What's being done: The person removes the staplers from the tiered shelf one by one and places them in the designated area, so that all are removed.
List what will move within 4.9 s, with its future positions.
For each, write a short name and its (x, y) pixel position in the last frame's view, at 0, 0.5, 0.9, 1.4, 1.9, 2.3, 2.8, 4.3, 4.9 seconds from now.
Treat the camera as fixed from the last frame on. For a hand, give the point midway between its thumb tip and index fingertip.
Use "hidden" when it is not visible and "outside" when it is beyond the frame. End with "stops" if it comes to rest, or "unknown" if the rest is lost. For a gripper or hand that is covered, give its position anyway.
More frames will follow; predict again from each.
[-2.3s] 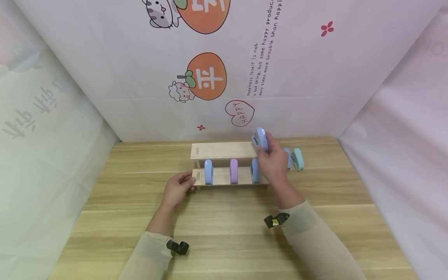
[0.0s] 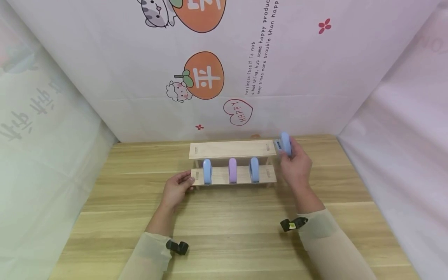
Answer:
light blue stapler: (284, 144) (290, 145) (295, 146) (301, 146) (306, 147) (309, 148) (311, 150) (312, 155) (311, 155)
right hand: (291, 144) (296, 145) (302, 147) (307, 147) (313, 148) (317, 149) (319, 151) (319, 157) (318, 158)

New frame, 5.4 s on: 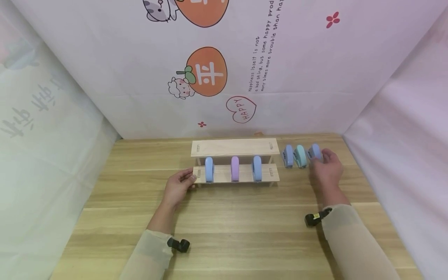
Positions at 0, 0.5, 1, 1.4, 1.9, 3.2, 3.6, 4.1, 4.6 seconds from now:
right hand: (324, 153) (326, 153) (324, 156) (321, 157) (312, 157) (290, 161) (282, 163) (272, 166) (263, 168)

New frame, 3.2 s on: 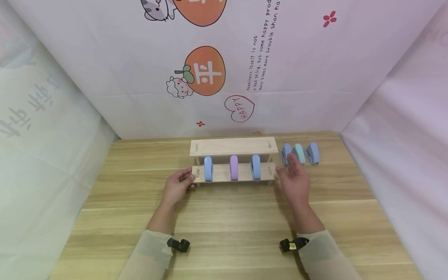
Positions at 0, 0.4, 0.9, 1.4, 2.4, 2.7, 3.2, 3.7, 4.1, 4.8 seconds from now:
light blue stapler: (255, 167) (255, 167) (255, 167) (255, 167) (256, 167) (256, 166) (257, 167) (260, 168) (265, 169) (274, 169)
right hand: (288, 160) (281, 162) (271, 165) (262, 167) (260, 166) (261, 166) (262, 166) (265, 167) (271, 167) (280, 168)

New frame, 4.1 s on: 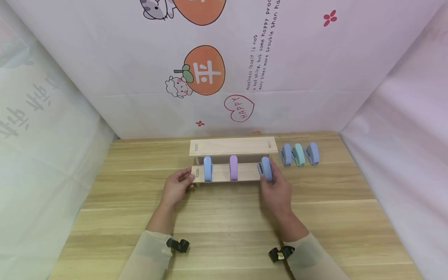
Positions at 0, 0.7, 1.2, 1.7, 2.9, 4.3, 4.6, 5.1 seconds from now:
light blue stapler: (265, 169) (274, 169) (281, 170) (285, 171) (289, 174) stops
right hand: (271, 167) (280, 168) (287, 170) (291, 170) (295, 173) (296, 172) (298, 170) (283, 167)

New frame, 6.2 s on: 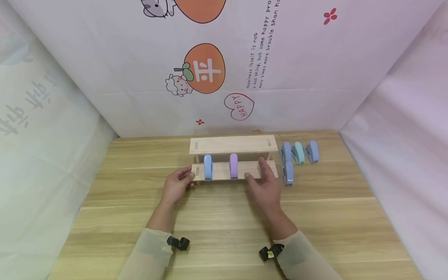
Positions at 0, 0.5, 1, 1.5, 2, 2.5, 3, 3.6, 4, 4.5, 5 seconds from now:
purple stapler: (234, 166) (234, 166) (234, 166) (234, 166) (234, 165) (234, 165) (237, 166) (242, 166) (246, 166) (252, 165) (256, 165)
right hand: (258, 166) (247, 168) (240, 167) (238, 165) (237, 164) (238, 164) (242, 165) (247, 165) (251, 165) (257, 164) (262, 164)

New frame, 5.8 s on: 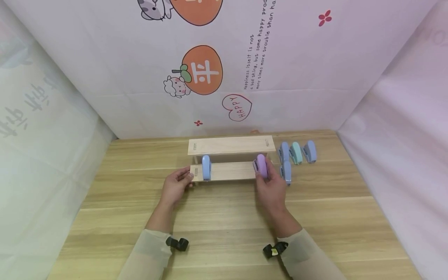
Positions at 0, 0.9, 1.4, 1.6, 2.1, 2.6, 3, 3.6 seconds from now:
purple stapler: (260, 166) (268, 165) (272, 166) (274, 167) (276, 167) (279, 167) (281, 167) (285, 166)
right hand: (266, 165) (272, 165) (278, 166) (279, 166) (281, 166) (284, 166) (286, 165) (290, 166)

